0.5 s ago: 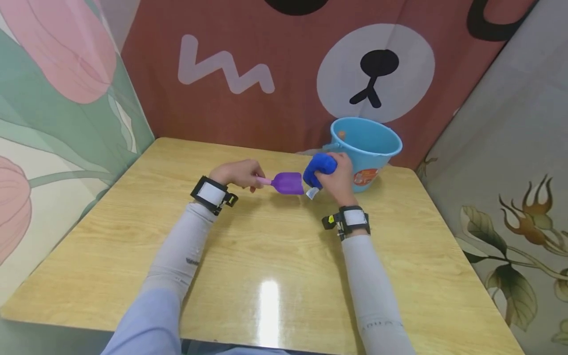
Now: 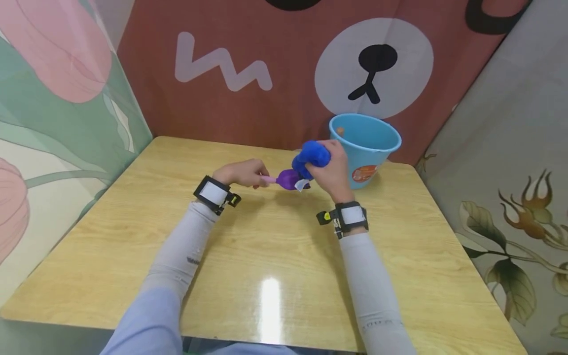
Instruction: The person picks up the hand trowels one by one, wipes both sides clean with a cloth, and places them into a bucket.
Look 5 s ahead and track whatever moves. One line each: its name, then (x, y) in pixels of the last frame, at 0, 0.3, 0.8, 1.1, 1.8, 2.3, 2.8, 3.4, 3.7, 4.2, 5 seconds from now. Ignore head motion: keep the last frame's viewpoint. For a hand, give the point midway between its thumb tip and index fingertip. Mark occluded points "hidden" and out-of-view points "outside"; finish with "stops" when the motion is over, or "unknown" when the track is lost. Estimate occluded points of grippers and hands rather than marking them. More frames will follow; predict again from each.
purple toy trowel with pink handle: (280, 180) (281, 178) (280, 179) (281, 178) (276, 173) (269, 168) (274, 174) (280, 176) (278, 177) (279, 177) (275, 174)
blue cloth: (311, 158) (298, 168) (295, 172) (298, 172) (306, 171) (319, 164) (319, 156) (296, 168) (294, 172) (294, 173) (302, 174)
left hand: (269, 187) (271, 185) (272, 184) (272, 183) (264, 180) (257, 175) (263, 181) (270, 182) (273, 183) (271, 182) (264, 179)
right hand: (311, 154) (298, 163) (296, 169) (299, 170) (307, 168) (320, 160) (318, 152) (296, 163) (295, 169) (297, 172) (302, 172)

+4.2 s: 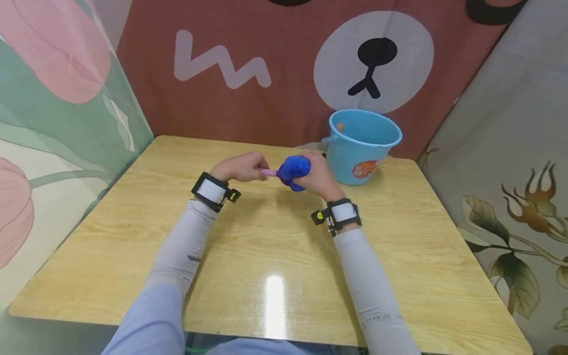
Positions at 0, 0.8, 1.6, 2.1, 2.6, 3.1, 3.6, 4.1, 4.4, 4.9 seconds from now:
purple toy trowel with pink handle: (278, 174) (274, 170) (269, 165) (272, 170) (270, 174) (271, 177) (270, 174) stops
blue cloth: (294, 170) (301, 170) (312, 162) (306, 154) (287, 173) (288, 178) (294, 177) (300, 176) (304, 174) (307, 158)
left hand: (270, 179) (263, 176) (257, 172) (260, 177) (262, 179) (263, 181) (260, 178) stops
right hand: (296, 168) (302, 169) (313, 159) (305, 152) (286, 172) (288, 181) (293, 179) (300, 177) (307, 173) (308, 156)

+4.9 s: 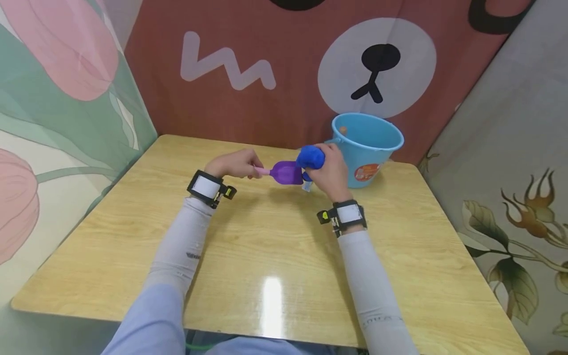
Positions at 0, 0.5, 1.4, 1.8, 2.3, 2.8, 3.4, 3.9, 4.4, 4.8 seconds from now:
blue cloth: (310, 160) (295, 163) (286, 177) (289, 182) (297, 181) (303, 180) (314, 166) (306, 159) (287, 170) (288, 174)
right hand: (311, 158) (294, 160) (286, 178) (290, 184) (295, 184) (301, 182) (315, 164) (305, 156) (285, 168) (286, 173)

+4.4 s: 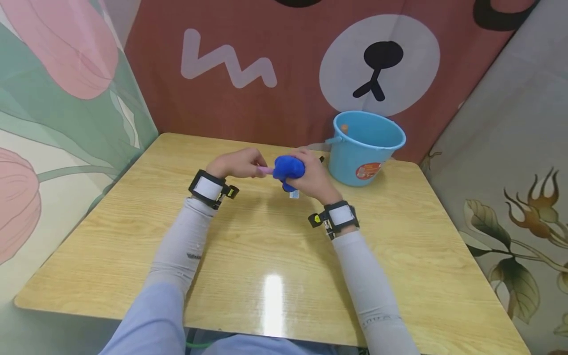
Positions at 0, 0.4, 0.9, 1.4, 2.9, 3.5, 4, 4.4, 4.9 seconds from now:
purple toy trowel with pink handle: (272, 171) (274, 173) (273, 171) (269, 164) (288, 154) (286, 158) (285, 160) (280, 163) (273, 159)
blue cloth: (288, 170) (289, 174) (295, 173) (303, 169) (301, 174) (307, 172) (309, 170) (311, 169) (316, 163)
left hand: (267, 177) (268, 178) (263, 176) (257, 172) (277, 165) (275, 168) (275, 169) (275, 169) (263, 166)
right hand: (286, 167) (287, 173) (294, 172) (303, 167) (313, 162) (318, 153) (325, 160) (325, 160) (328, 155)

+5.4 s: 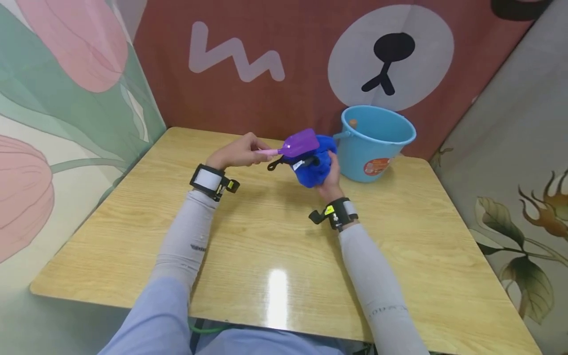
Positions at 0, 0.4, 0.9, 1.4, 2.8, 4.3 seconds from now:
purple toy trowel with pink handle: (286, 149) (289, 152) (288, 156) (286, 157) (267, 159) (285, 158)
blue cloth: (313, 164) (300, 171) (300, 173) (305, 170) (306, 167) (294, 177)
left hand: (275, 159) (280, 162) (279, 165) (280, 165) (256, 166) (278, 163)
right hand: (326, 152) (313, 152) (313, 154) (320, 149) (323, 157) (308, 160)

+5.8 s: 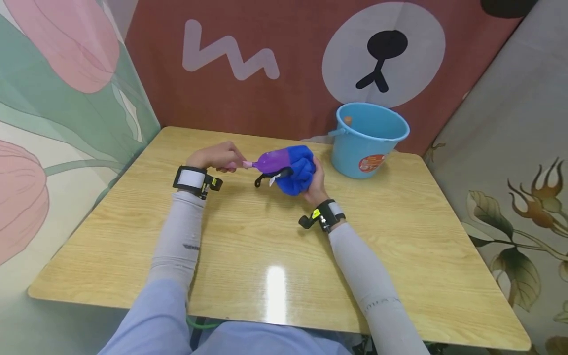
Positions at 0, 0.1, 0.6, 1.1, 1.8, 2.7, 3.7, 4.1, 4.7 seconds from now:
purple toy trowel with pink handle: (260, 164) (258, 164) (253, 165) (261, 155) (279, 163) (274, 165) (257, 166) (257, 162) (275, 162)
left hand: (248, 168) (245, 168) (241, 168) (252, 160) (274, 167) (268, 167) (245, 170) (247, 166) (263, 168)

